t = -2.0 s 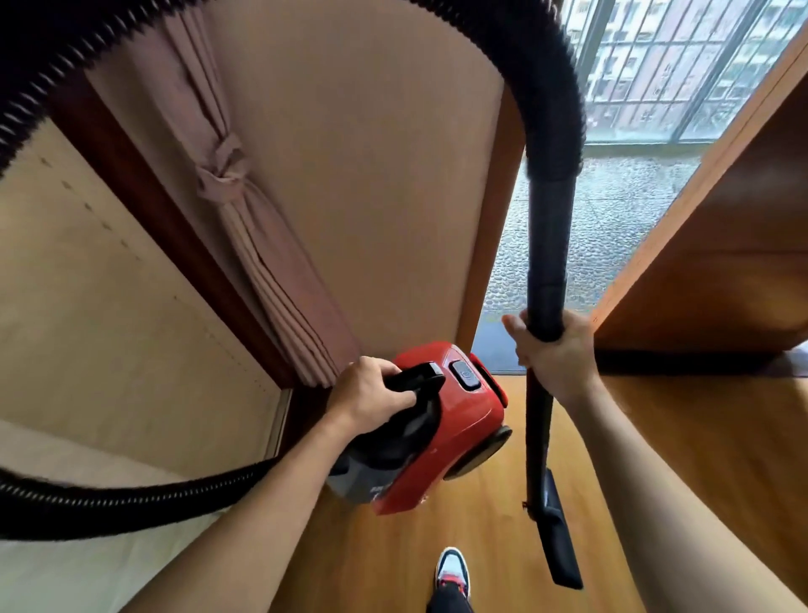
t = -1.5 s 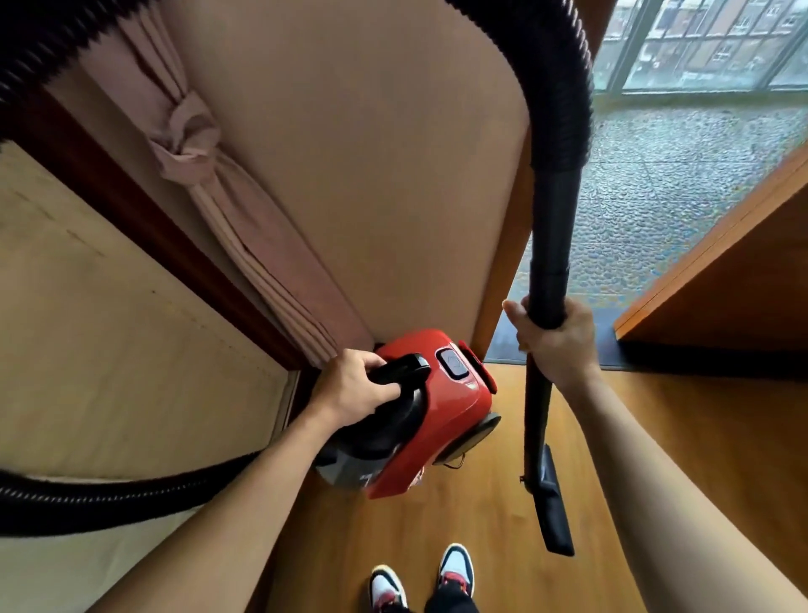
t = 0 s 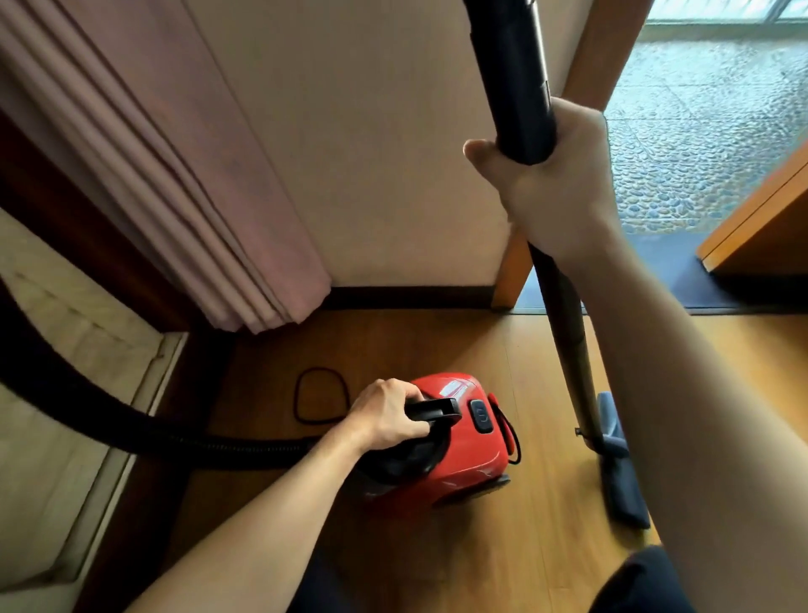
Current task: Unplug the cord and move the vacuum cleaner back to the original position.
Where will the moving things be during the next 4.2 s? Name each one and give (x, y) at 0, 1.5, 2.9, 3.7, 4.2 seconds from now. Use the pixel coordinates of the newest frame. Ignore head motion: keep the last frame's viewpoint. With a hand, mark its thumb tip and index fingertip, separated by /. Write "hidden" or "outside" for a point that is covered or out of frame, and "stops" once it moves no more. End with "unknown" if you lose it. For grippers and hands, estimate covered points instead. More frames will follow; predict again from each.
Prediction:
red canister vacuum cleaner: (439, 442) (427, 453) (385, 474) (381, 483) (386, 474)
black vacuum wand with hose: (540, 227) (519, 267) (428, 237) (448, 90) (445, 146)
black power cord: (316, 372) (280, 406) (475, 488) (463, 526) (470, 520)
left hand: (428, 425)/(426, 414) (400, 435)/(388, 455) (392, 414)/(379, 405) (409, 427)/(399, 414) (415, 416)/(397, 403)
right hand: (469, 147)/(521, 164) (427, 183)/(477, 190) (375, 251)/(376, 221) outside (396, 148)/(416, 141)

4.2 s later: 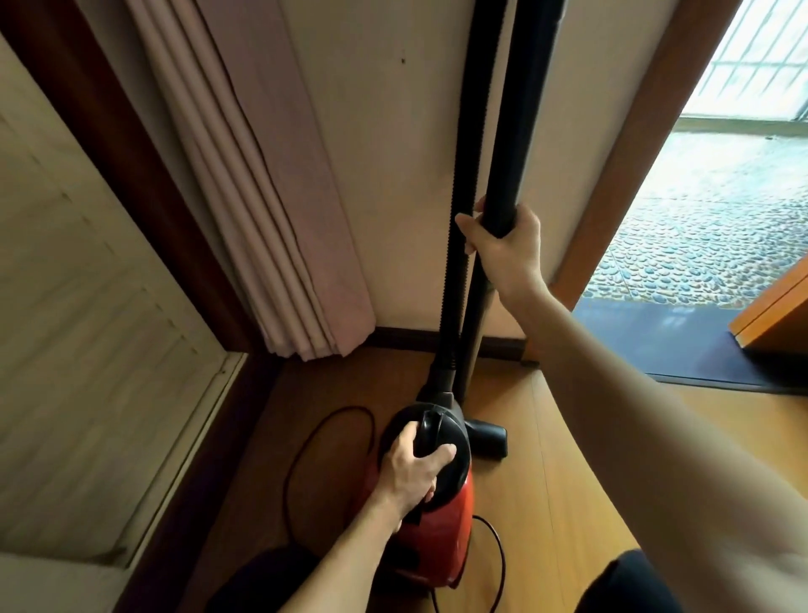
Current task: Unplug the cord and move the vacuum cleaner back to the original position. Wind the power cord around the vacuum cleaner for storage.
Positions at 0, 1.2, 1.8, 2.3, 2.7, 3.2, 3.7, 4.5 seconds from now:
red canister vacuum cleaner: (425, 499) (429, 457) (431, 477) (426, 471) (423, 471) (416, 479) stops
black vacuum wand with hose: (497, 221) (481, 247) (468, 271) (466, 276) (445, 354) stops
black power cord: (500, 556) (492, 511) (504, 530) (505, 541) outside outside outside (408, 598)
left hand: (455, 447)/(437, 437) (456, 399)/(437, 381) (451, 415)/(440, 405) (445, 413)/(429, 405) (437, 412)/(423, 396) (351, 529)/(346, 514) (334, 524)/(359, 484) (366, 603)/(369, 578)
right hand: (463, 223)/(480, 218) (453, 245)/(460, 263) (440, 269)/(448, 290) (439, 307)/(451, 301) (453, 334)/(478, 310) (429, 465)/(440, 419) (413, 496)/(428, 436) (425, 606)/(441, 592)

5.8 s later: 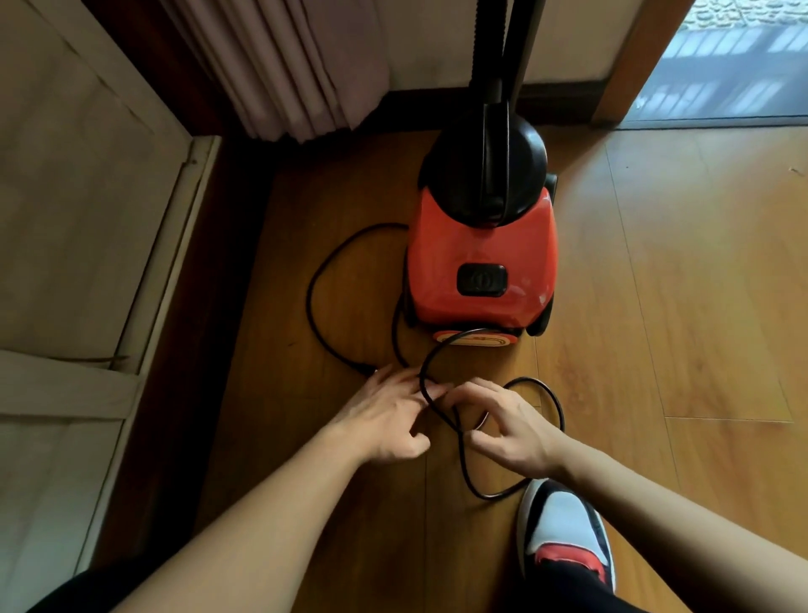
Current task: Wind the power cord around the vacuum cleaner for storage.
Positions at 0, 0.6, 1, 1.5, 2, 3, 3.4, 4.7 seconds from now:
black power cord: (461, 436) (458, 448) (447, 456) (462, 454) (436, 497) (353, 452) (443, 471) (391, 409)
left hand: (423, 437)/(451, 380) (388, 325)/(392, 255) (418, 304)/(466, 220) (434, 330)/(464, 230) (426, 305)/(448, 233) (415, 293)/(446, 227) (421, 298)/(447, 223) (422, 292)/(452, 222)
right hand: (466, 434)/(442, 406) (417, 343)/(403, 355) (436, 350)/(426, 368) (511, 350)/(511, 367) (540, 337)/(512, 352) (434, 343)/(427, 364) (519, 352)/(514, 361) (429, 339)/(410, 365)

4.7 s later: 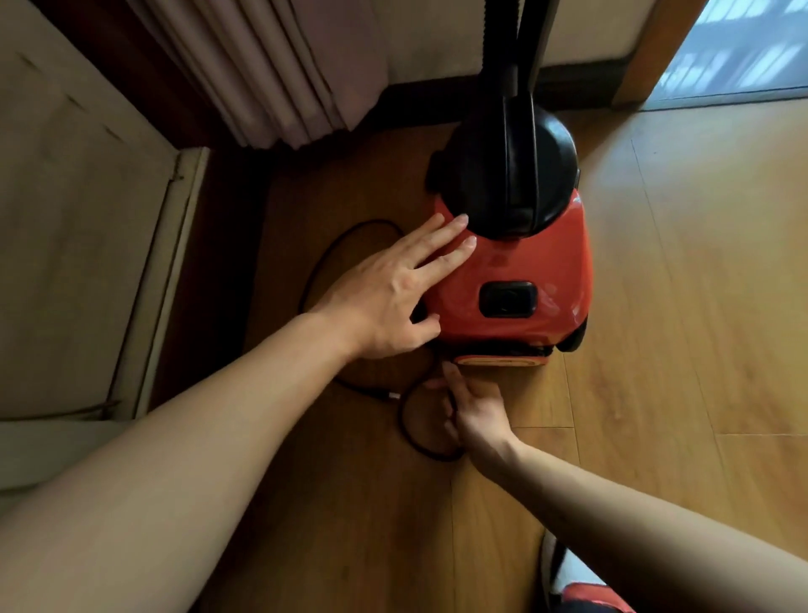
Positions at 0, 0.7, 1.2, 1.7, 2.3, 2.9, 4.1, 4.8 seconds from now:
black power cord: (410, 436) (523, 412) (504, 415) (419, 433) (399, 385) (513, 507) (431, 539) (601, 504)
right hand: (448, 363)/(428, 393) (566, 353)/(580, 368) (563, 355)/(528, 374) (447, 356)/(423, 384) (495, 364)/(498, 374) (597, 348)/(589, 365) (448, 370)/(450, 410) (581, 364)/(580, 380)

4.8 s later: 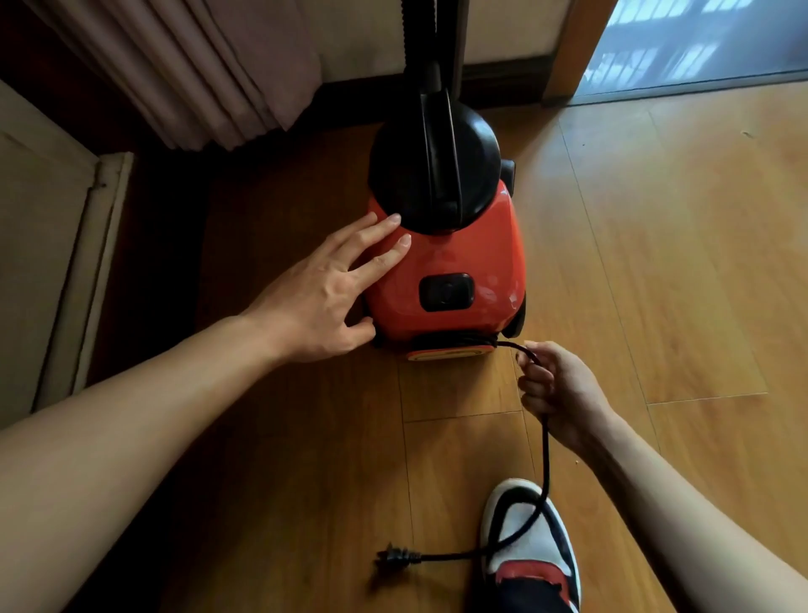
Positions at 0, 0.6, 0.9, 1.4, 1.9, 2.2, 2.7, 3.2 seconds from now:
black power cord: (545, 480) (494, 477) (420, 463) (392, 467) (436, 454) (493, 436) (535, 400) (533, 377)
right hand: (523, 349)/(522, 364) (504, 345)/(468, 357) (428, 346)/(393, 356) (388, 362)/(361, 367) (404, 362)/(399, 388) (452, 361)/(454, 380) (506, 358)/(497, 375) (509, 345)/(500, 364)

